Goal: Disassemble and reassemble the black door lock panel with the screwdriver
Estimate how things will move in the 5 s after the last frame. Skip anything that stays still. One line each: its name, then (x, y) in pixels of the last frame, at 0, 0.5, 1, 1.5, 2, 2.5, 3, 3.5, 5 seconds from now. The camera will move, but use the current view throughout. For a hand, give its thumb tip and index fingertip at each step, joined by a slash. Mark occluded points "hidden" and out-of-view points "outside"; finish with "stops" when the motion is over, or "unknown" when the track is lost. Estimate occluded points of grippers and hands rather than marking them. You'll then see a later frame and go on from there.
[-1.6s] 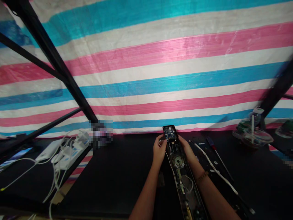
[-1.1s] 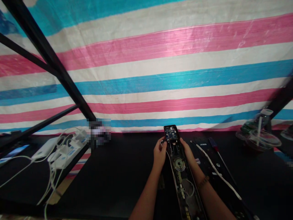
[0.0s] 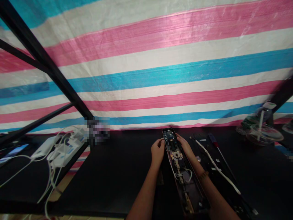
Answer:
right hand: (176, 137)/(174, 134) (177, 137)/(175, 135) (179, 137)/(176, 132) (180, 137)/(178, 131) (178, 136)/(176, 131) (177, 137)/(175, 134) (178, 137)/(175, 140) (180, 137)/(177, 139) (178, 138)/(176, 134)

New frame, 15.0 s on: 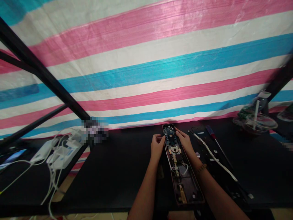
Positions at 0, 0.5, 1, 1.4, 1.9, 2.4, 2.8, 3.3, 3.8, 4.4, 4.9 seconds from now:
black door lock panel: (179, 163) (180, 165) (181, 168) (181, 167) (180, 166) (180, 165) (180, 164) (181, 168) stops
left hand: (165, 136)/(161, 136) (164, 137)/(161, 136) (164, 137)/(162, 136) (164, 136)/(163, 135) (166, 136)/(167, 139) (164, 135)/(163, 137) (164, 136)/(164, 138) (164, 137)/(163, 137) stops
right hand: (176, 132)/(174, 129) (175, 133)/(173, 129) (177, 132)/(175, 128) (178, 132)/(175, 129) (179, 132)/(176, 128) (176, 131)/(175, 126) (175, 132)/(173, 129) (177, 133)/(174, 128) (171, 141)/(168, 139) (171, 147)/(169, 148) (171, 148)/(169, 148)

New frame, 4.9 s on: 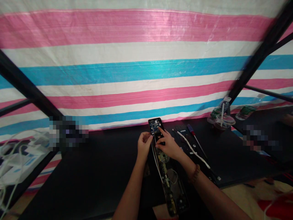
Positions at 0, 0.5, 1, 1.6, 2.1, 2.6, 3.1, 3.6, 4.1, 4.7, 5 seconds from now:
right hand: (157, 146)/(155, 146) (158, 146)/(155, 147) (158, 147)/(156, 148) (158, 147)/(156, 148) (158, 147)/(156, 148) (158, 148)/(155, 148) (158, 148)/(155, 148) (159, 147)/(156, 146) (158, 148)/(156, 146) (158, 145)/(154, 139) (156, 142)/(153, 139)

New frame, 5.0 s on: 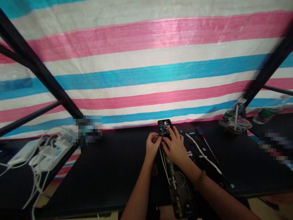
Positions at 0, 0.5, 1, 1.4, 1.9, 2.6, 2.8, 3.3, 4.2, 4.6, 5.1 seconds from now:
flat white ribbon cable: (203, 155) (203, 155) (203, 155) (203, 155) (203, 155) (203, 155) (203, 155) (203, 155) (207, 157) (199, 154) (217, 154)
left hand: (162, 137)/(158, 136) (162, 137)/(158, 136) (156, 135)/(151, 133) (156, 135)/(150, 132) (159, 135)/(156, 133) (161, 136)/(161, 133) (162, 137)/(161, 133) (165, 141)/(161, 133) (160, 133)/(159, 132) (159, 135)/(159, 134) (165, 139)/(161, 132)
right hand: (165, 143)/(162, 139) (164, 137)/(160, 135) (159, 135)/(155, 132) (158, 138)/(154, 136) (164, 131)/(160, 131) (162, 134)/(162, 136) (163, 136)/(162, 137) (164, 135)/(162, 136) (191, 135)/(190, 134) (181, 132)/(181, 132) (180, 139)/(178, 140)

